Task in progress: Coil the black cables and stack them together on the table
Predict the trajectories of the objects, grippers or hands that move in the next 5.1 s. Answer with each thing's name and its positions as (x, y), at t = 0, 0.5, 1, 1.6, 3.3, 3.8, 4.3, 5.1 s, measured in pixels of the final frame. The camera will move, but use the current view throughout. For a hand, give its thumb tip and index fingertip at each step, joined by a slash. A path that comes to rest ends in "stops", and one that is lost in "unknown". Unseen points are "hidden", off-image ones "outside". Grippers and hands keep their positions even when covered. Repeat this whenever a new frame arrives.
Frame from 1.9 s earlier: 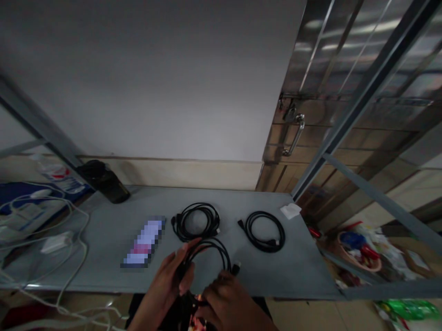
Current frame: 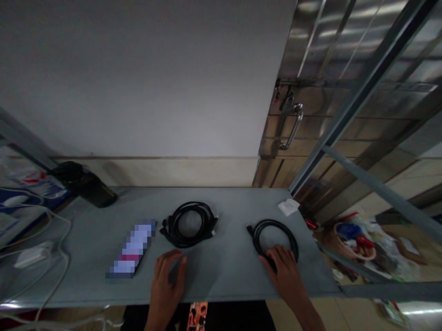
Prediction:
black cable: (274, 241) (276, 243) (275, 243) (275, 243) hidden (263, 283) (243, 276) (212, 270)

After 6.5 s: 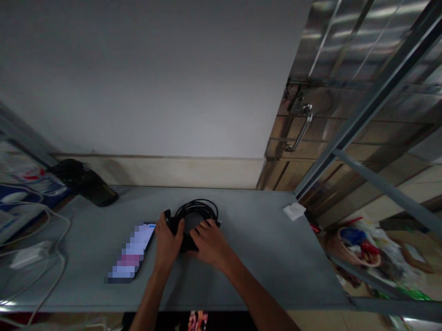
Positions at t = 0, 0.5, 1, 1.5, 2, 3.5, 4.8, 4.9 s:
black cable: (195, 222) (221, 237) (246, 236) (246, 236) (246, 236) (246, 236) (255, 213) (263, 208)
left hand: (183, 220)/(167, 211) (207, 238)/(193, 220) (213, 244)/(208, 228) (176, 261)/(175, 253) (175, 262)/(175, 259) stops
right hand: (182, 256)/(193, 236) (212, 270)/(219, 256) (280, 266)/(288, 246) (300, 263)/(303, 260) (304, 265)/(304, 264) (265, 261)/(277, 245) (264, 211)/(263, 219) (274, 202)/(272, 211)

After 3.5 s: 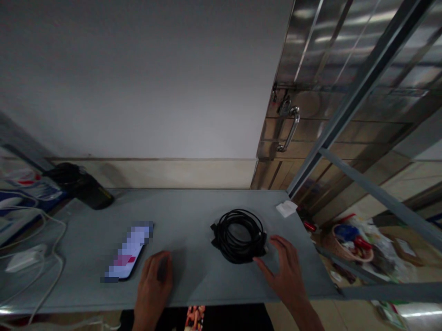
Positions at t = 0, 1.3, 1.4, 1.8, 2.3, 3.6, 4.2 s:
black cable: (240, 234) (247, 211) (254, 206) (297, 173) (229, 250) (212, 259) (233, 270)
left hand: (169, 261)/(169, 255) (169, 262)/(169, 257) (168, 263)/(168, 257) (182, 270)/(182, 257) (191, 288)/(198, 263) (196, 285)/(197, 263) (207, 277)/(203, 282)
right hand: (257, 256)/(268, 240) (255, 209)/(255, 217) (264, 199)/(262, 209) (346, 172)/(314, 195) (247, 287)/(245, 277) (196, 312)/(196, 283) (243, 295)/(234, 289)

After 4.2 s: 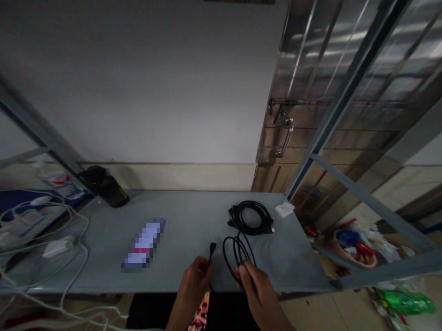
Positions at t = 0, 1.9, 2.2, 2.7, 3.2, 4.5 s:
black cable: (235, 257) (197, 260) (197, 241) (201, 231) (196, 223) (196, 223)
right hand: (243, 273)/(236, 272) (172, 311)/(178, 282) (211, 257)/(201, 254) (248, 233)/(249, 225) (253, 234)/(252, 228) (271, 228)/(267, 240)

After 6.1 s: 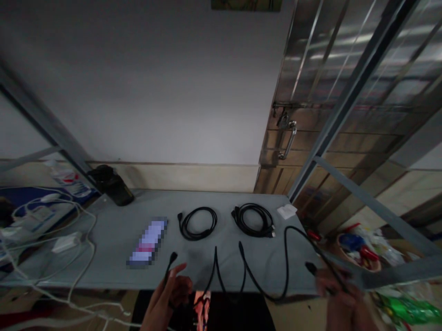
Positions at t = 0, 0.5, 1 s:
black cable: (243, 267) (206, 271) (209, 253)
left hand: (174, 272)/(185, 267) (187, 283)/(193, 275) (203, 267)/(198, 250)

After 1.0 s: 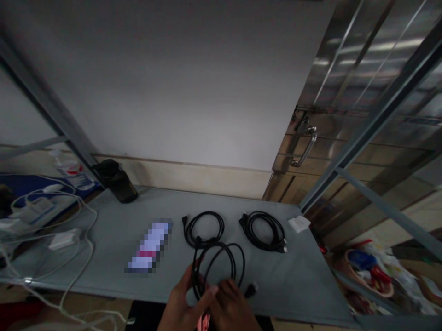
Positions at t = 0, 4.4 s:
black cable: (218, 267) (209, 231)
black cable: (264, 231) (268, 294)
left hand: (212, 285)/(205, 262) (147, 309)/(151, 285)

